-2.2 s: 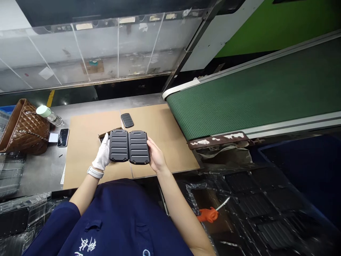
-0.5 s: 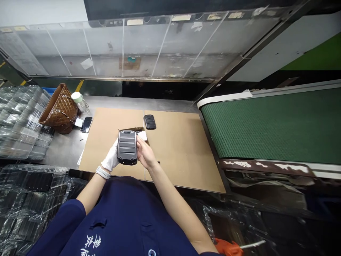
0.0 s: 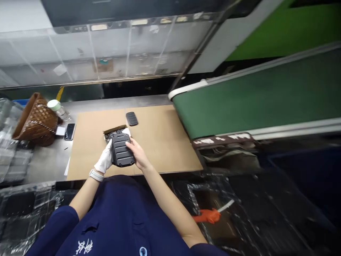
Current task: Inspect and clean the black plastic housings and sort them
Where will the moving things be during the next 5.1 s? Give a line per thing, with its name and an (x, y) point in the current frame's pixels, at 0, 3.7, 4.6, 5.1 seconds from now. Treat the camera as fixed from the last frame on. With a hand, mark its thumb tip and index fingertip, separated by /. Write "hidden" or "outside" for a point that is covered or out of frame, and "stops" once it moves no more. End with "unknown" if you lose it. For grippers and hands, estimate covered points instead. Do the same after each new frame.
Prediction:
black ribbed plastic housing: (113, 151) (121, 143) (120, 141) hidden
black ribbed plastic housing: (123, 150) (144, 137) (137, 140) (156, 142)
left hand: (113, 139)/(121, 138) (112, 132)/(121, 130) (114, 129)/(119, 127) unknown
right hand: (126, 142)/(124, 137) (154, 134)/(150, 131) (142, 135)/(142, 134) (170, 136)/(165, 135)

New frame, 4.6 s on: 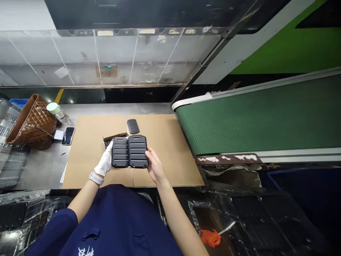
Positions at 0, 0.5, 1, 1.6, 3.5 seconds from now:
black ribbed plastic housing: (120, 152) hidden hidden (147, 151) (146, 151)
black ribbed plastic housing: (138, 151) (158, 155) (162, 153) (161, 157) (161, 157)
right hand: (145, 150)/(144, 147) (174, 153)/(168, 150) (177, 151)/(171, 148) (195, 169)/(193, 169) outside

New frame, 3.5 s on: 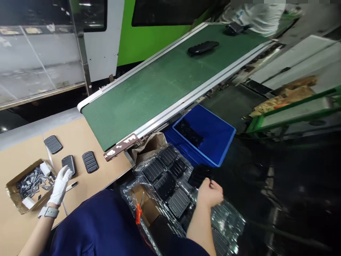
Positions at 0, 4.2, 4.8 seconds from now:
black ribbed plastic housing: (200, 176) (66, 148) (66, 148)
right hand: (206, 180)/(208, 180) outside outside

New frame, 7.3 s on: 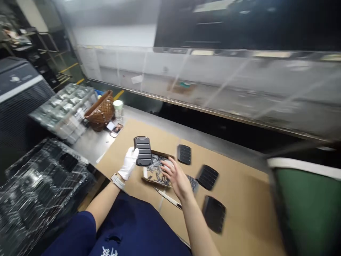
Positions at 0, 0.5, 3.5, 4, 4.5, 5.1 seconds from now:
black ribbed plastic housing: (143, 151) (68, 158) hidden hidden hidden hidden
black ribbed plastic housing: hidden hidden hidden hidden outside (207, 179)
left hand: (136, 148)/(137, 147) (66, 156)/(67, 155) (137, 169)/(130, 159) (139, 171)/(133, 163) (239, 222)/(232, 204) (195, 153)/(224, 169)
right hand: (173, 161)/(168, 157) (159, 169)/(159, 166) unknown

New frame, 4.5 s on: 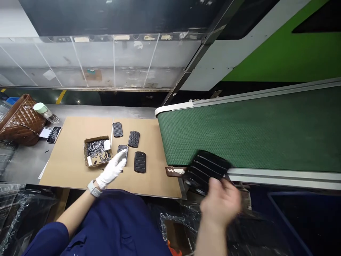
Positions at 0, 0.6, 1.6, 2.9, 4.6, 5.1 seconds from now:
black ribbed plastic housing: (207, 173) (105, 142) (105, 137) (102, 135) (108, 154) (108, 154)
black ribbed plastic housing: hidden hidden hidden hidden (261, 231) (297, 230)
left hand: (126, 159)/(127, 150) (95, 128)/(112, 130) (92, 139)/(103, 140) (100, 140)/(106, 138) (105, 158)/(101, 154) (114, 152)/(112, 149)
right hand: (207, 174)/(210, 172) (115, 147)/(113, 150) (112, 122)/(109, 123) unknown

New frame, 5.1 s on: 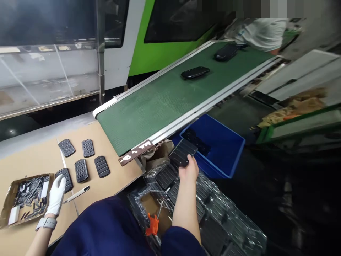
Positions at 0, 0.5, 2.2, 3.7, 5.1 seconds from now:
black ribbed plastic housing: (183, 153) (55, 162) (51, 168) (109, 160) (116, 162)
left hand: (65, 177)/(64, 173) (46, 159)/(56, 151) unknown
right hand: (185, 152)/(181, 152) (62, 153)/(65, 153) (58, 164)/(61, 160) (112, 156)/(112, 155) (186, 166)/(189, 167)

